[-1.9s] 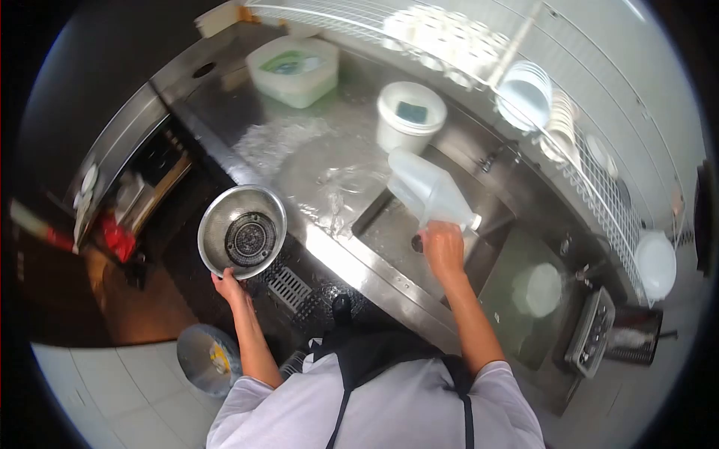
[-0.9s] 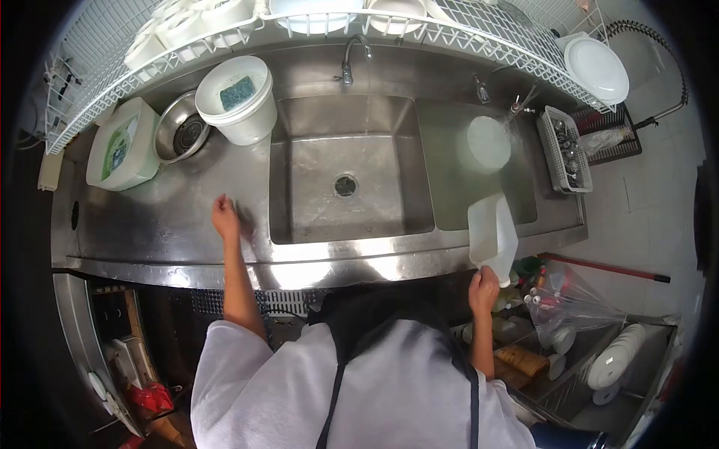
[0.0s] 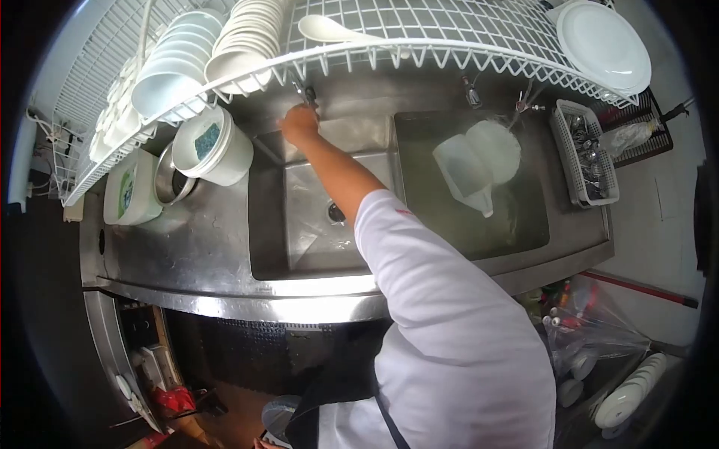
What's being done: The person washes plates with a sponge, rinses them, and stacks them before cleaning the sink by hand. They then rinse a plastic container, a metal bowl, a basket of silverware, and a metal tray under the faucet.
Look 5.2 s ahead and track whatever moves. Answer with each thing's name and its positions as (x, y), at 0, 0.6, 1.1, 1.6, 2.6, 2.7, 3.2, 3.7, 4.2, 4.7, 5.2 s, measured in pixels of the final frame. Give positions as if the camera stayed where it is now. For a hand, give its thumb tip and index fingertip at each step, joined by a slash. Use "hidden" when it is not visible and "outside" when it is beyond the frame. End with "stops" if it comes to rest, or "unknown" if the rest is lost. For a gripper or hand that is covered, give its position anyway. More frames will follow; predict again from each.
plastic-wrapped spray hose nozzle: (631, 135) (631, 135) (631, 135) (634, 130) (598, 24) (598, 23) (598, 23) (598, 23) (629, 57) (608, 36) (641, 64)
white basket of silverware: (585, 153) (585, 153) (585, 153) (585, 153) (585, 153) (585, 153) (599, 160) (629, 170) stops
left hand: (254, 434)/(250, 432) (251, 396)/(246, 393) (271, 320)/(271, 311) (410, 340)/(403, 332) (416, 365)/(411, 356) (419, 356)/(415, 346) (495, 253)/(499, 242) (491, 272)/(495, 263) (469, 365)/(465, 358) (498, 372)/(490, 369) (494, 354)/(491, 345)
right hand: (286, 123)/(298, 116) (355, 181)/(361, 183) (584, 220)/(585, 227) (641, 117)/(643, 122) (607, 43)/(597, 42) (607, 74)/(603, 73) (596, 195)/(600, 200) (634, 140)/(640, 141) (630, 37)/(622, 34) (602, 16)/(590, 14) (612, 50)/(604, 47)

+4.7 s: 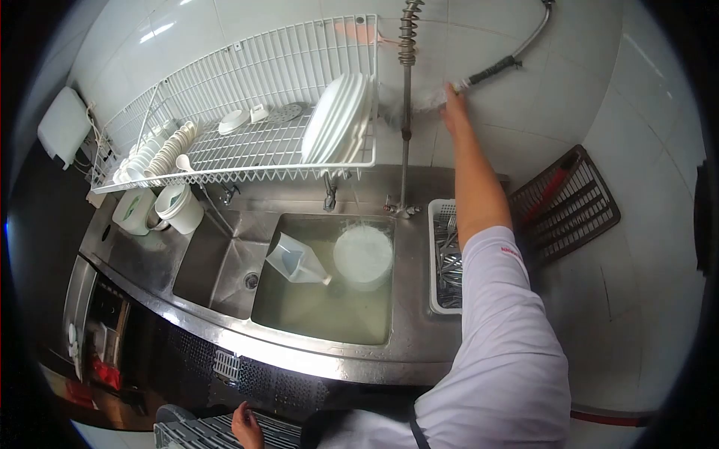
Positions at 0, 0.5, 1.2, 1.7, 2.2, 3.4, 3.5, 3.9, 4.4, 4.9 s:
white basket of silverware: (449, 256) (449, 256) (479, 271) (461, 289) (448, 287) (234, 333) (234, 333) (235, 333) (229, 332) (225, 333)
rectangular metal tray: hidden hidden hidden hidden hidden (392, 300) (392, 300) (437, 289) (402, 286) (322, 280)
left hand: (249, 412)/(244, 404) (251, 394)/(249, 384) (385, 297)/(390, 285) (395, 287)/(385, 278) (392, 281)/(384, 281) (187, 339)/(188, 337) stops
right hand: (445, 79)/(446, 84) (454, 115)/(454, 117) (442, 324)/(442, 320) (510, 326)/(515, 312) (505, 283)/(507, 277) (343, 312)/(354, 311) (434, 303)/(447, 296) (494, 305)/(507, 307) (475, 285)/(483, 288) (405, 267)/(410, 269)

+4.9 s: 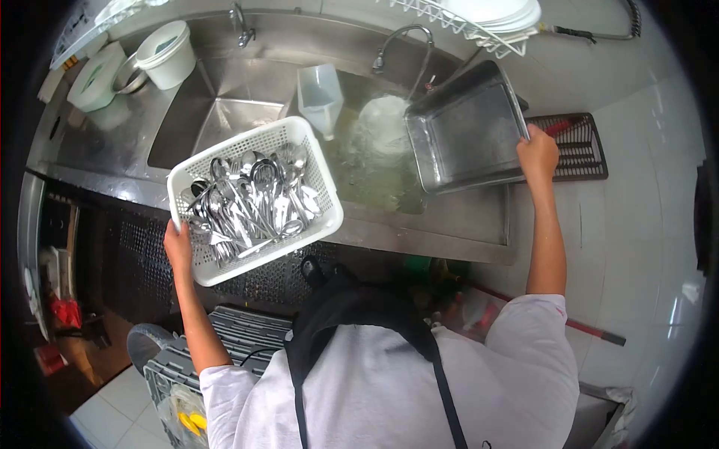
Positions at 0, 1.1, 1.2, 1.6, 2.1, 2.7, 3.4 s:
white basket of silverware: (254, 200) (240, 195) (239, 195) (234, 193) (248, 196) (218, 203) (150, 179)
rectangular metal tray: (467, 128) (563, 226) (559, 223) (554, 224) stops
left hand: (183, 223)/(179, 220) (181, 221)/(177, 218) (182, 224)/(177, 219) (180, 237)/(170, 224) (189, 241)/(171, 229) (176, 249)/(161, 239) (118, 233)/(113, 230)
right hand: (524, 139)/(529, 142) (597, 245)/(597, 245) (597, 240)/(598, 241) (592, 243)/(596, 240) (511, 207)/(510, 204) (296, 171)/(302, 156) (237, 52)/(248, 55)

